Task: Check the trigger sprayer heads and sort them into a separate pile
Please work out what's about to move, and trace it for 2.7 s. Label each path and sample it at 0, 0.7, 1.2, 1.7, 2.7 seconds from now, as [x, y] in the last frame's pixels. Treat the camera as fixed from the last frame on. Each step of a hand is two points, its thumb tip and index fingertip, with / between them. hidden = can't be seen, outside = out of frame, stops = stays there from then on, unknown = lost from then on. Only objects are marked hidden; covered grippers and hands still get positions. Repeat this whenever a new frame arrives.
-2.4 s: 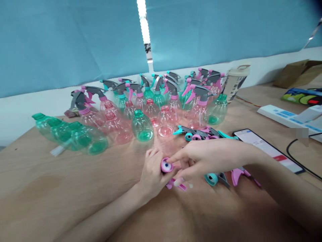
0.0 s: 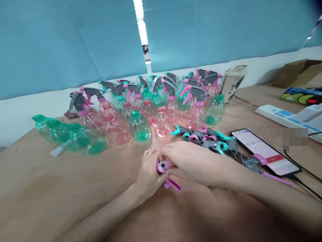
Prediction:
right hand: [168, 169]/[168, 173] [168, 168]/[166, 168] [168, 158]/[171, 164] unknown

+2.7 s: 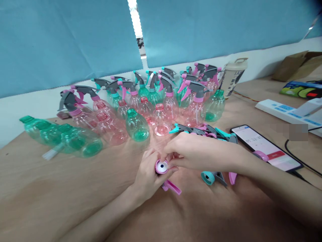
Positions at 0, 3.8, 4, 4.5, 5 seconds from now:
right hand: [172, 161]/[178, 172] [171, 166]/[180, 173] [170, 164]/[180, 171] [183, 163]/[184, 174] [176, 167]/[180, 173]

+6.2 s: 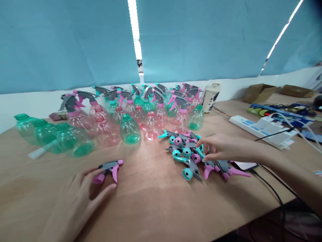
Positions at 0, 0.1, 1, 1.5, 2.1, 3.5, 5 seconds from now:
teal and grey trigger sprayer head: hidden hidden [192, 144] [154, 178] [148, 172] [145, 167] [147, 169]
left hand: [111, 186]/[106, 173] [123, 192]/[120, 175] [161, 170]/[163, 163] [159, 177]/[159, 162] [154, 165]/[148, 162] [153, 162]/[145, 163] [148, 168]/[146, 164]
right hand: [204, 156]/[199, 151] [203, 160]/[195, 155] [193, 145]/[187, 144] [162, 176]/[158, 170] [160, 176]/[154, 174] [147, 185]/[144, 165] [148, 173]/[150, 162]

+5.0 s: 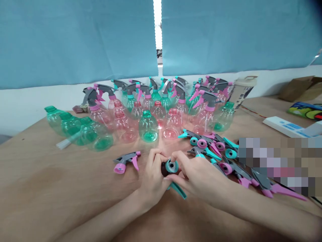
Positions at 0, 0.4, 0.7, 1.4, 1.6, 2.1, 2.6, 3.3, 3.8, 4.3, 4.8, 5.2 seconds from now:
left hand: [170, 170]/[169, 166] [174, 168]/[169, 165] [174, 167]/[169, 166] [180, 167]/[172, 165] [179, 166]/[171, 165] [181, 168]/[172, 164] [180, 167]/[172, 163] [173, 166]/[172, 166] [177, 167]/[174, 165] [178, 166]/[172, 164] [176, 166]/[173, 164] [171, 165]/[172, 164]
right hand: [170, 176]/[173, 164] [165, 177]/[173, 162] [164, 178]/[172, 165] [177, 160]/[183, 164] [177, 161]/[181, 167] [180, 166]/[181, 169] [181, 163]/[180, 166] [179, 167]/[184, 169] [177, 168]/[173, 170] [179, 165]/[177, 166] [180, 165]/[174, 168] [181, 165]/[187, 175]

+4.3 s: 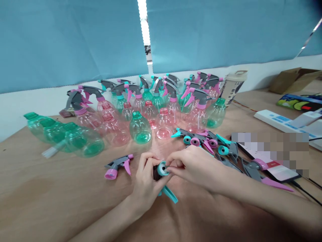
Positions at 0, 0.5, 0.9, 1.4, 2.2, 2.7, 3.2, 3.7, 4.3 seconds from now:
teal and grey trigger sprayer head: [161, 174] [161, 177] [160, 175] [162, 176] [163, 178] [165, 178] [145, 173] [121, 163] [117, 156]
left hand: [170, 169]/[164, 167] [169, 169]/[165, 168] [163, 168]/[163, 168] [170, 169]/[165, 168] [169, 170]/[165, 169] [172, 171]/[168, 166] [156, 172]/[152, 158] [134, 165]/[135, 156] [205, 196]/[209, 183]
right hand: [171, 168]/[169, 169] [171, 168]/[166, 172] [173, 168]/[179, 178] [173, 169]/[178, 174] [171, 170]/[177, 177] [175, 169]/[174, 172] [201, 162]/[200, 165] [219, 194]/[206, 180] [221, 203]/[212, 190]

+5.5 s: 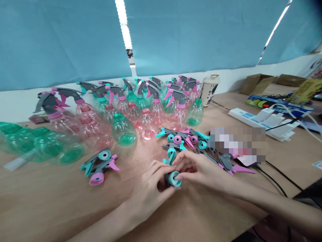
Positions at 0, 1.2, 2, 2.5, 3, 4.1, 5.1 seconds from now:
teal and grey trigger sprayer head: [172, 176] [160, 169] [163, 169] stops
left hand: [175, 185]/[178, 172] [164, 170]/[164, 168] [167, 171]/[166, 169] [168, 171]/[167, 168] [169, 175]/[166, 168] stops
right hand: [175, 178]/[175, 167] [171, 183]/[165, 169] [170, 176]/[168, 170] [171, 177]/[168, 177] [175, 168]/[176, 172] [173, 170]/[170, 171] [177, 170]/[177, 171]

